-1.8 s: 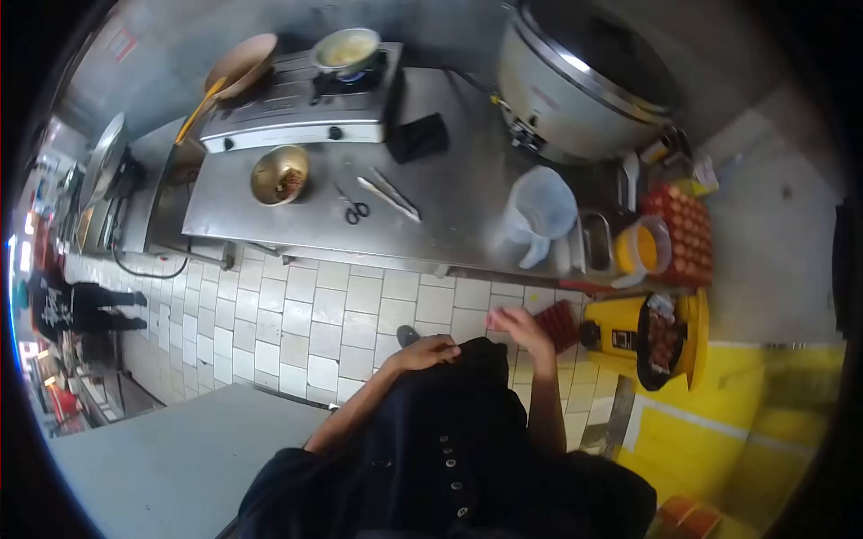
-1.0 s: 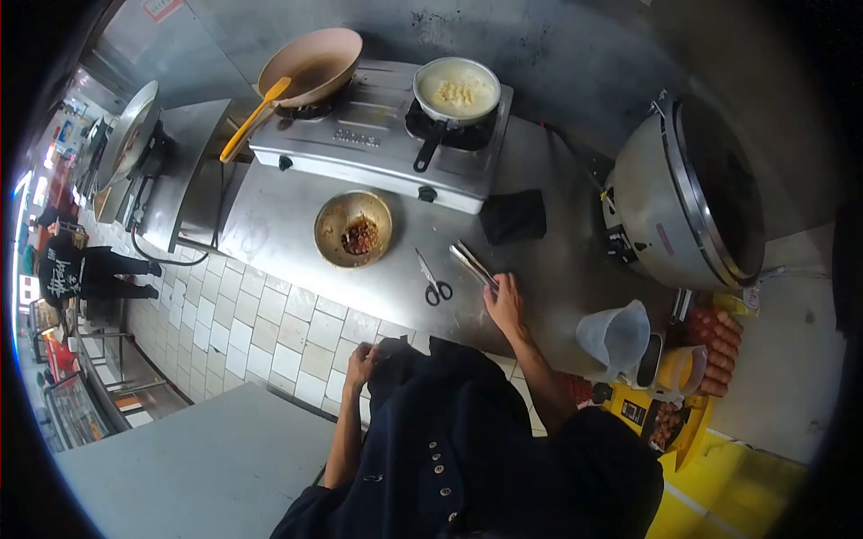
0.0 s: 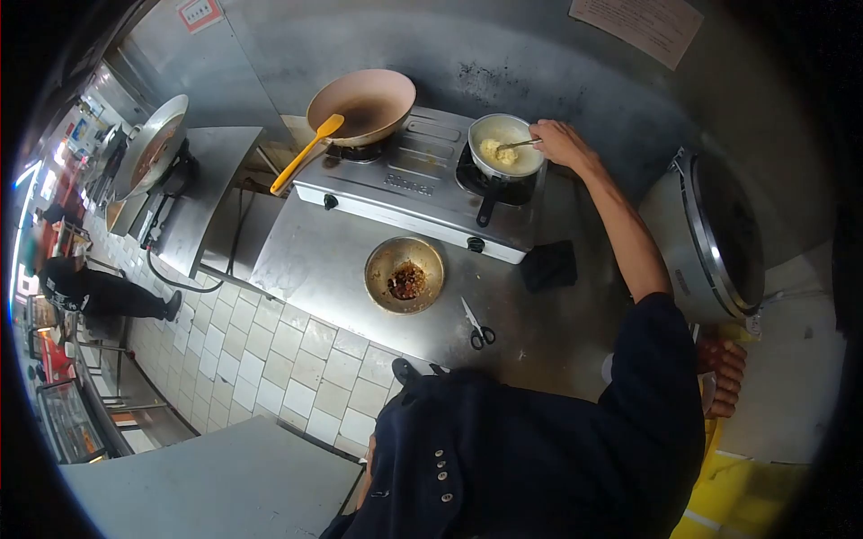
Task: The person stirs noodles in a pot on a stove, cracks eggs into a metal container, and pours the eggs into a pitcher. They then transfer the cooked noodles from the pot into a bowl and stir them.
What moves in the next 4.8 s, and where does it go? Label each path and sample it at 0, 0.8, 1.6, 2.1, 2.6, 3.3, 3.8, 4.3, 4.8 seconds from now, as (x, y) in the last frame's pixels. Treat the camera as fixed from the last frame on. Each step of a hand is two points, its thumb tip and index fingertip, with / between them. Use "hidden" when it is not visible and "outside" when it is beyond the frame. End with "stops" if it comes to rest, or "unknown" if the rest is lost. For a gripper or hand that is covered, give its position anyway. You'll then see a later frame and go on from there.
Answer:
metal tongs: (519, 144) (517, 139) (515, 154) (530, 121) (523, 144) (525, 143) (528, 141) (529, 132) (523, 136)
left hand: (381, 422)/(384, 426) (372, 406)/(376, 411) (372, 401)/(377, 408) (376, 404)/(381, 409) (382, 382)/(379, 390) (483, 192)/(492, 204) stops
right hand: (538, 145)/(540, 140) (532, 144)/(535, 135) (531, 153)/(528, 144) (550, 128)/(552, 125) (546, 147)/(543, 133) (547, 139)/(546, 136) (543, 144)/(545, 137) (544, 128)/(543, 124) (544, 132)/(544, 128)

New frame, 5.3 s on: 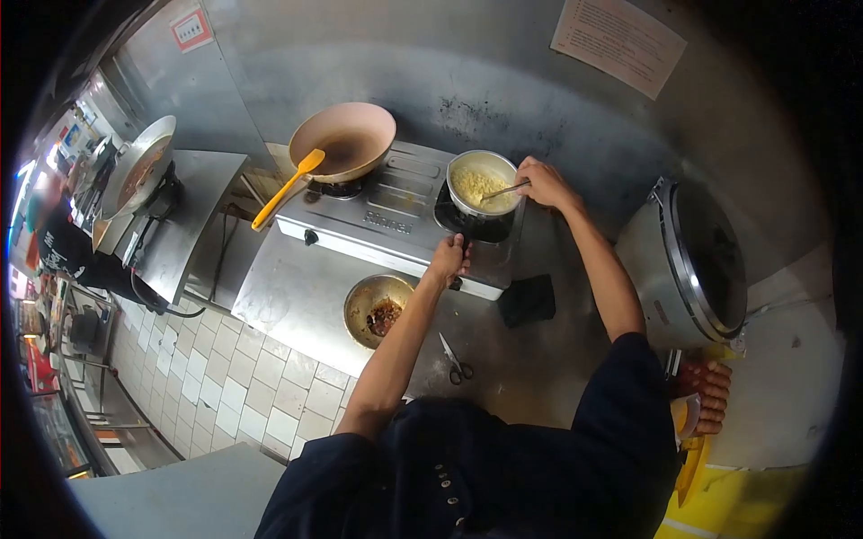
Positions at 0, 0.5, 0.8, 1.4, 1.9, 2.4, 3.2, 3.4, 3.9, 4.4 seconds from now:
metal tongs: (506, 190) (500, 174) (498, 191) (506, 160) (500, 192) (515, 177) (510, 156) (519, 178) (489, 182) (506, 192)
right hand: (520, 192)/(520, 183) (521, 171)/(521, 164) (509, 196)/(509, 186) (530, 168)/(529, 158) (518, 194)/(519, 187) (533, 182)/(532, 171) (533, 165)/(534, 160) (535, 179)/(536, 171) (507, 187)/(508, 178) (531, 178)/(527, 177)

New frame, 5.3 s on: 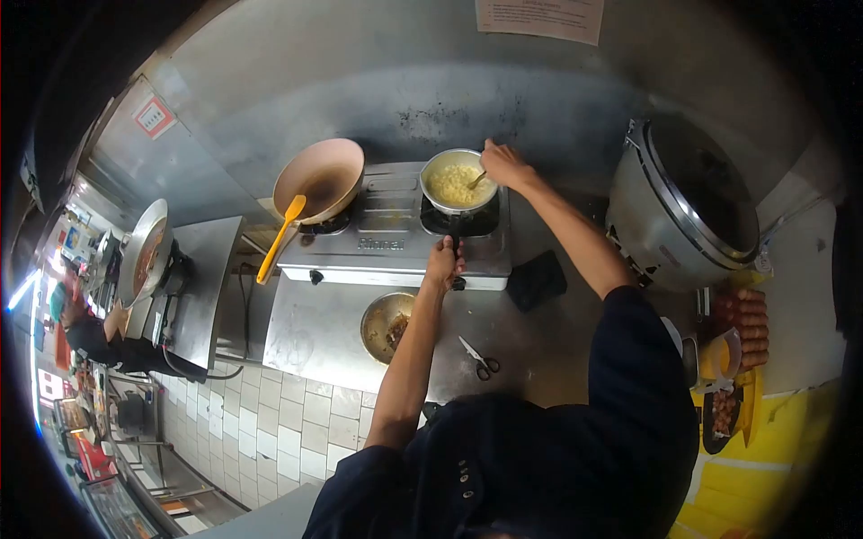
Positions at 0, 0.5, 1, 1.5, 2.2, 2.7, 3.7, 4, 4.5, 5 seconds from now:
metal tongs: (479, 178) (476, 182) (501, 179) (506, 326) (532, 343) stops
rectangular metal container: (689, 361) (689, 361) (689, 361) (689, 361) (689, 361) (691, 363) (755, 418) stops
brown egg: hidden hidden hidden hidden hidden (757, 350) (759, 427) (759, 427) (769, 409) (759, 402)
left hand: (448, 234)/(460, 243) (448, 234)/(461, 242) (445, 238)/(452, 247) outside (703, 437)/(697, 433) (676, 376)/(669, 377) (740, 423)/(736, 424) stops
right hand: (492, 169)/(493, 164) (496, 173)/(495, 167) (523, 193)/(526, 179) (522, 345)/(528, 334) (736, 386)/(737, 385) (745, 358)/(754, 350) (762, 425)/(759, 424) (761, 422)/(759, 422) (764, 412)/(770, 404) (753, 407)/(761, 396)

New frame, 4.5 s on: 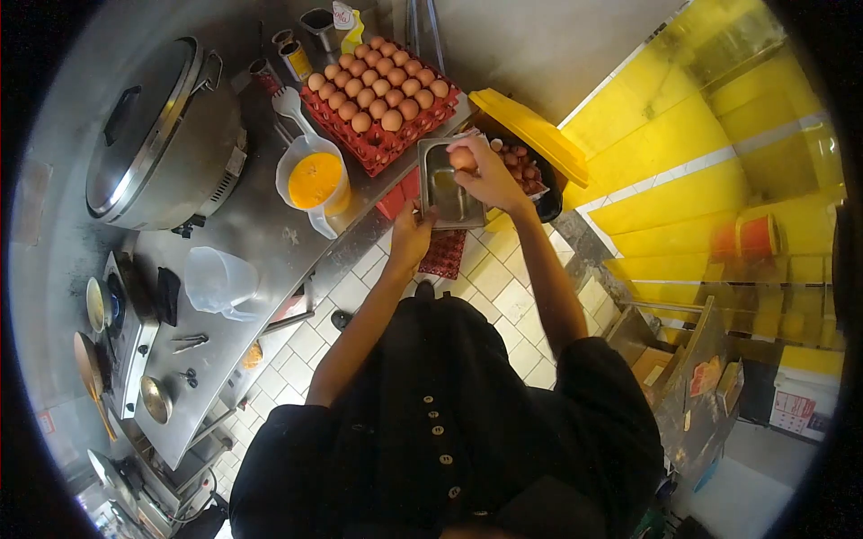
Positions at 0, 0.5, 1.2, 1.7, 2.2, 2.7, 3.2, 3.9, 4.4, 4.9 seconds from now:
rectangular metal container: (452, 183) (458, 186) (450, 187) (367, 182) (320, 177) (353, 177) (422, 174) (445, 173) (445, 178) (436, 175)
brown egg: (462, 158) (449, 158) (493, 136) hidden hidden hidden hidden hidden hidden hidden
brown egg: (391, 120) (391, 120) (391, 120) (391, 120) (397, 116) (442, 122) (473, 159) (436, 146) (428, 143) (451, 134)
left hand: (434, 209)/(433, 206) (443, 205)/(442, 206) (433, 207)/(432, 211) (344, 222)/(347, 217) (310, 219)/(310, 210) (348, 211)/(351, 210) (415, 202)/(416, 205) (430, 193)/(428, 194) (429, 197)/(426, 196) (419, 198)/(422, 197)
right hand: (453, 170)/(455, 149) (442, 175)/(448, 147) (482, 142)/(485, 135) (481, 122)/(484, 116) (381, 124)/(388, 106) (445, 106)/(430, 104) (475, 148)/(467, 152) (429, 161)/(432, 134) (421, 163)/(429, 132) (442, 143)/(447, 125)

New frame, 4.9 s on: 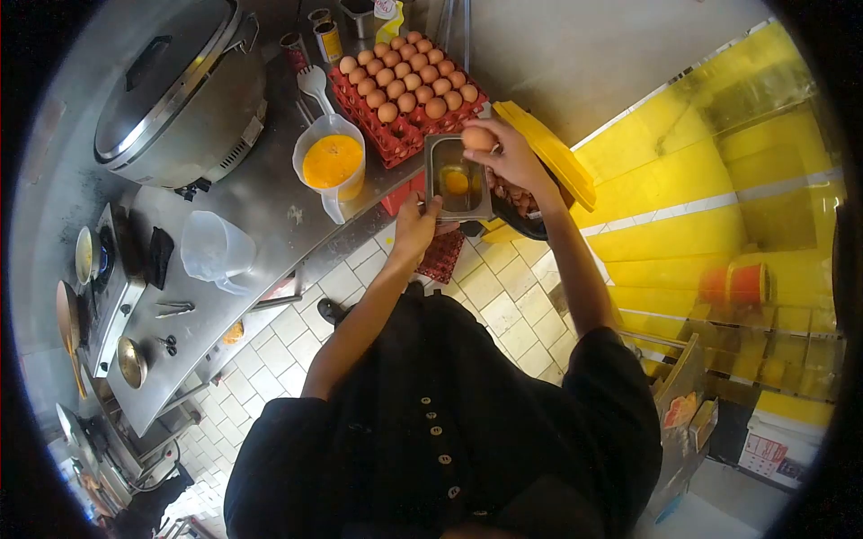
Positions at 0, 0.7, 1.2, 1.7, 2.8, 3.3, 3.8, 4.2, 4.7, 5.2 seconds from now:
rectangular metal container: (458, 177) (346, 167) (352, 161) (388, 169) (412, 167) (420, 174) (419, 173) (365, 170) (331, 159) (380, 165)
brown egg: (436, 106) (436, 106) (439, 98) (451, 154) (414, 129) (404, 129) (489, 133) hidden hidden hidden
brown egg: (453, 100) (453, 100) (453, 100) (453, 100) (453, 100) (453, 100) (453, 100) (453, 100) (454, 98) (452, 134)
left hand: (437, 196)/(440, 196) (308, 214)/(319, 205) (321, 210)/(330, 203) (375, 203)/(374, 205) (394, 191)/(392, 195) (400, 192)/(396, 193) (394, 200)/(393, 200) (316, 210)/(323, 203) (308, 199)/(336, 181) (363, 198)/(365, 199)
right hand: (471, 146)/(479, 130) (486, 114)/(493, 112) (421, 103)/(440, 83) (451, 136)/(445, 135) (401, 148)/(404, 116) (397, 142)/(406, 112) (480, 141)/(485, 127) (547, 201)/(543, 201) (445, 96)/(458, 86) (461, 114)/(447, 120)

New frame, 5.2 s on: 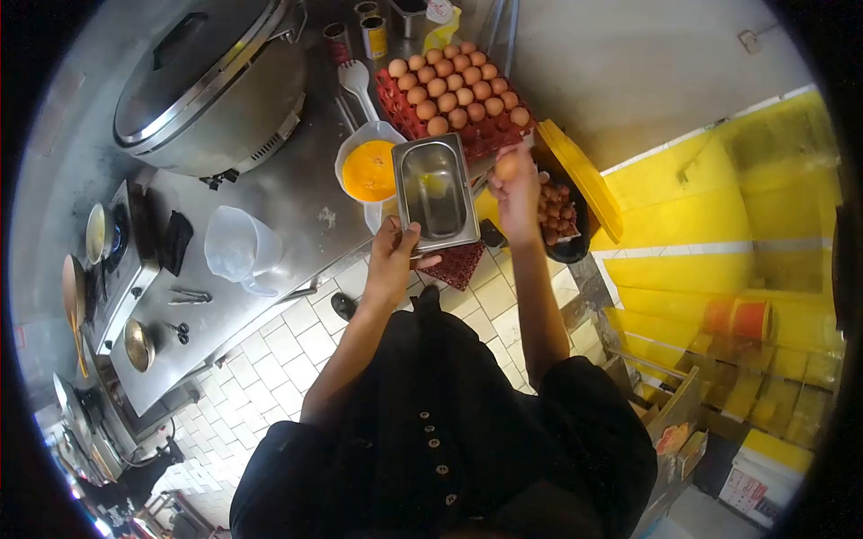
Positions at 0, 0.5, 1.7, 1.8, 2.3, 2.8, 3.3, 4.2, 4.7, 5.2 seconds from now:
rectangular metal container: (436, 191) (452, 199) (450, 204) (451, 205) (435, 197) (401, 192) (379, 182) (431, 196) (439, 202) (445, 210)
brown egg: (508, 166) (523, 183) (430, 163) (431, 161) (532, 186) hidden hidden hidden hidden hidden
brown egg: (519, 117) (519, 117) (519, 117) (519, 117) (519, 117) (519, 117) (514, 100) (482, 187) (434, 168) (428, 171)
left hand: (415, 224)/(417, 224) (432, 230)/(432, 231) (428, 224)/(426, 219) (428, 223)/(426, 220) (408, 228)/(411, 226) (351, 230)/(359, 222) (355, 227)/(385, 208) (411, 229)/(411, 230) (416, 229)/(417, 224) (424, 235)/(421, 230)
right hand: (522, 149)/(507, 152) (516, 174)/(508, 175) (429, 181)/(438, 151) (430, 180)/(440, 147) (537, 181)/(535, 171) (575, 210)/(569, 207) (509, 109)/(518, 92) (484, 176)/(481, 174) (424, 190)/(428, 157) (420, 196)/(433, 162)

